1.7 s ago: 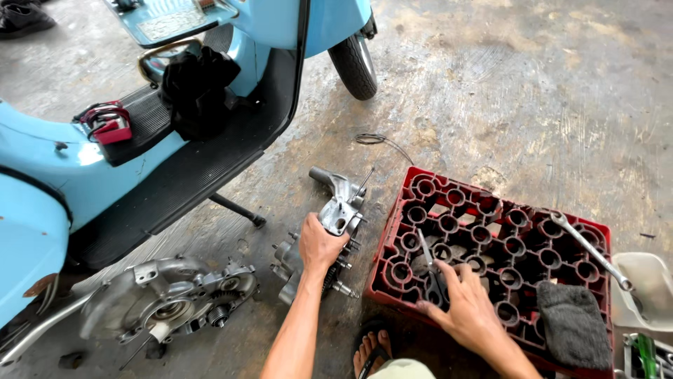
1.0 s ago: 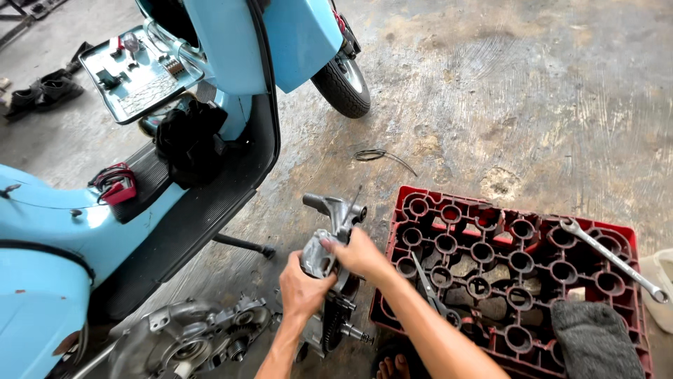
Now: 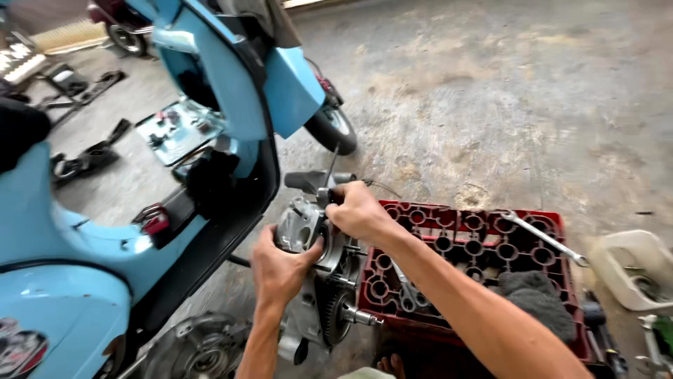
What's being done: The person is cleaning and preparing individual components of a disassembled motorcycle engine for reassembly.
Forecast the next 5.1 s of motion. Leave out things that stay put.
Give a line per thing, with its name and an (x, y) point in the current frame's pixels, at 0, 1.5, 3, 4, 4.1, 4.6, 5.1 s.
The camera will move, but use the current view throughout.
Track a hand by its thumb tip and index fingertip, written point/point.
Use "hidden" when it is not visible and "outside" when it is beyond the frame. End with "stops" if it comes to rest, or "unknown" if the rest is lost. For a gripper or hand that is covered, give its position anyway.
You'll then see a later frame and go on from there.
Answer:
silver engine crankcase half with gear and shafts: (310, 268) (455, 250) (446, 254) (450, 240) stops
black-handled scissors: (406, 285) outside (513, 225) (520, 226) stops
left hand: (324, 239)/(290, 228) (483, 221)/(438, 205) (417, 248)/(406, 246) (467, 289)/(426, 248) (460, 288)/(421, 249) (466, 288)/(427, 254) (465, 288)/(427, 253)
right hand: (332, 209)/(324, 215) outside (502, 247)/(513, 232) (501, 271)/(492, 272) (498, 274)/(489, 274) (492, 273)/(488, 283) (496, 274)/(488, 283)

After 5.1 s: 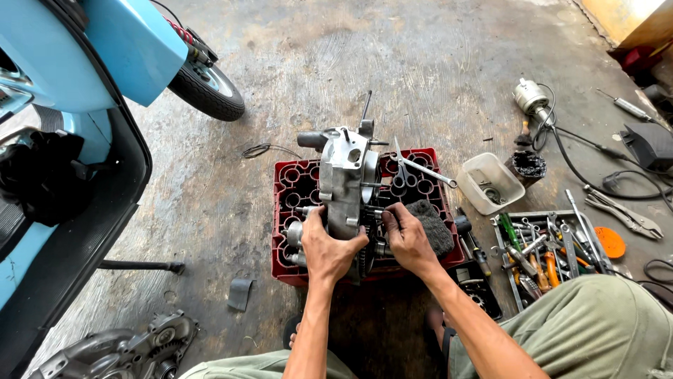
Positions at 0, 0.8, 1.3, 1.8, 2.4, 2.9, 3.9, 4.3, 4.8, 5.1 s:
left hand: (363, 234)/(326, 209) (361, 235)/(325, 207) (363, 233)/(326, 204) (362, 232)/(324, 203) (361, 233)/(320, 206) (362, 233)/(322, 207) (362, 228)/(320, 203) (367, 229)/(318, 202) (336, 201)/(316, 192) (356, 210)/(320, 192)
right hand: (387, 214)/(382, 224) (384, 212)/(383, 223) (387, 215)/(388, 224) (385, 209)/(389, 228) (390, 213)/(391, 225) (389, 208)/(392, 235) (390, 207)/(388, 235) (403, 206)/(393, 224) (653, 157)/(610, 172) (499, 196)/(513, 190)

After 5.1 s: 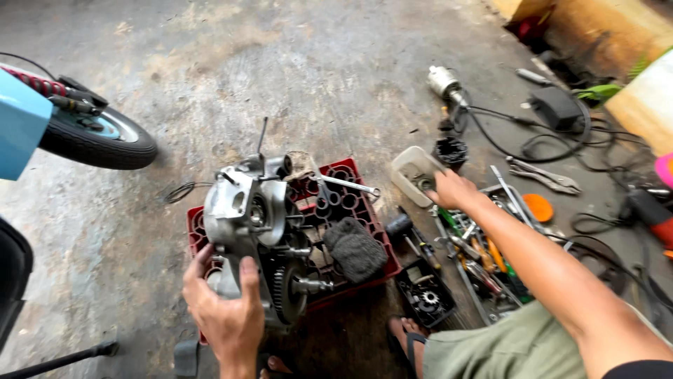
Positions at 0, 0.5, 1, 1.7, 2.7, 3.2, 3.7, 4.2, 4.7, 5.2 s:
dark grey rag: (355, 249) (345, 242) (382, 245) (289, 248) (173, 225) (203, 221) (206, 226) (201, 236) stops
translucent plastic tub of small parts: (417, 175) (419, 176) (438, 141) (366, 232) (361, 232) (363, 235) (361, 233) (361, 241) (361, 241) (366, 236)
left hand: (249, 262)/(211, 248) (364, 265)/(356, 246) (378, 264)/(380, 263) (272, 284)/(268, 269) (162, 247)/(170, 239) (185, 249)/(198, 237) (196, 258)/(206, 237) (129, 277)/(124, 253) (330, 336)/(333, 328) (383, 312)/(368, 286)
right hand: (424, 191)/(437, 182) (421, 199)/(427, 200) (448, 166)/(455, 165) (408, 256)/(410, 255) (342, 282)/(361, 278) (340, 285)/(352, 281) (341, 284)/(356, 266) (425, 202)/(417, 210) (369, 234)/(367, 222) (365, 240)/(363, 239)

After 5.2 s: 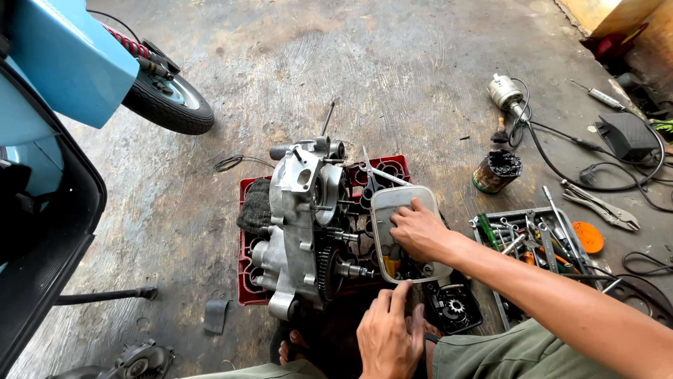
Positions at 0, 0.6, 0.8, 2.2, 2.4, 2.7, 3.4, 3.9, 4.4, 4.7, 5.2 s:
translucent plastic tub of small parts: (410, 234) (411, 232) (411, 227) (455, 185) (449, 199) (434, 202) (396, 193) (395, 190) stops
left hand: (421, 308)/(410, 282) (407, 282)/(403, 273) (407, 275)/(404, 268) (420, 245)/(413, 239) (429, 251)/(419, 245) (424, 251)/(417, 250) (421, 233)/(420, 229) (426, 233)/(426, 227) (429, 274)/(428, 265) (405, 294)/(405, 273) (398, 296)/(400, 283)
right hand: (406, 238)/(404, 236) (413, 229)/(406, 231) (420, 218)/(411, 208) (481, 175)/(486, 155) (477, 185)/(477, 171) (457, 184)/(455, 160) (395, 164)/(387, 156) (397, 158)/(392, 147) (432, 161)/(430, 146) (438, 158)/(436, 142) (413, 187)/(408, 193)

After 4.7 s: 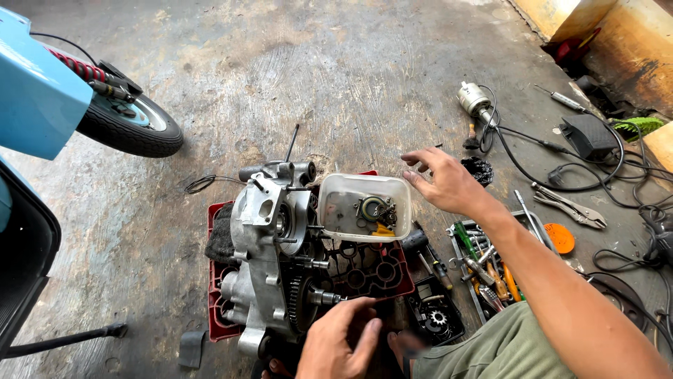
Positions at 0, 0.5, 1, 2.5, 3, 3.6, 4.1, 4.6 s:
small dark metal stud: hidden hidden hidden (427, 196) (423, 203) (408, 202) (385, 196) (374, 208)
small black wire brush: hidden hidden hidden hidden hidden hidden (424, 244) (448, 211)
left hand: (376, 324)/(376, 301) (370, 326)/(372, 311) (366, 334)/(368, 318) (365, 233)/(359, 231) (366, 225)/(358, 212) (402, 195)/(402, 195) (382, 202)/(380, 199) (371, 214)/(369, 211)
right hand: (404, 178)/(402, 161) (385, 205)/(380, 211) (380, 201)/(381, 211) (432, 198)/(433, 193) (431, 208)/(431, 202) (444, 207)/(443, 205) (436, 252)/(432, 253) (449, 223)/(459, 223)

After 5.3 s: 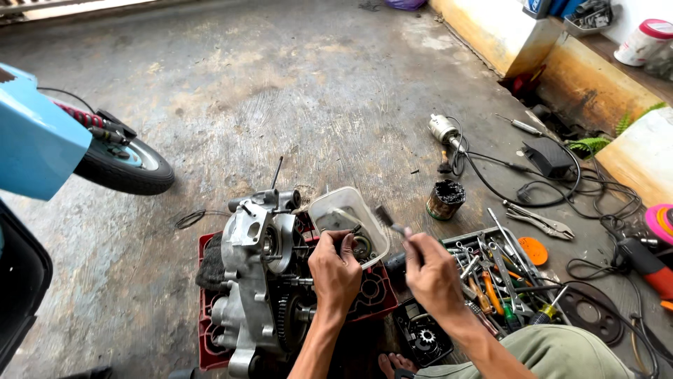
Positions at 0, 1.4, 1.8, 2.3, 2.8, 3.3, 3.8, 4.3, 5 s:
small dark metal stud: (355, 230) (378, 217) (396, 220) (398, 217) (401, 216) (402, 214) (401, 208) (399, 208) (398, 214)
small black wire brush: (397, 228) (414, 236) (415, 240) (418, 235) (421, 233) (424, 233) (428, 235) (419, 240) (419, 232)
left hand: (348, 238)/(348, 237) (369, 221)/(371, 232) (389, 218)/(394, 232) (394, 214)/(397, 226) (396, 214)/(400, 228) (393, 213)/(396, 229) (389, 209)/(393, 225) (387, 207)/(391, 226) (386, 212)/(389, 229)
right hand: (406, 248)/(404, 246) (418, 258)/(419, 263) (421, 262)/(423, 264) (422, 255)/(424, 259) (424, 250)/(428, 256) (425, 251)/(428, 256) (430, 255)/(431, 262) (423, 256)/(423, 259) (419, 248)/(423, 255)

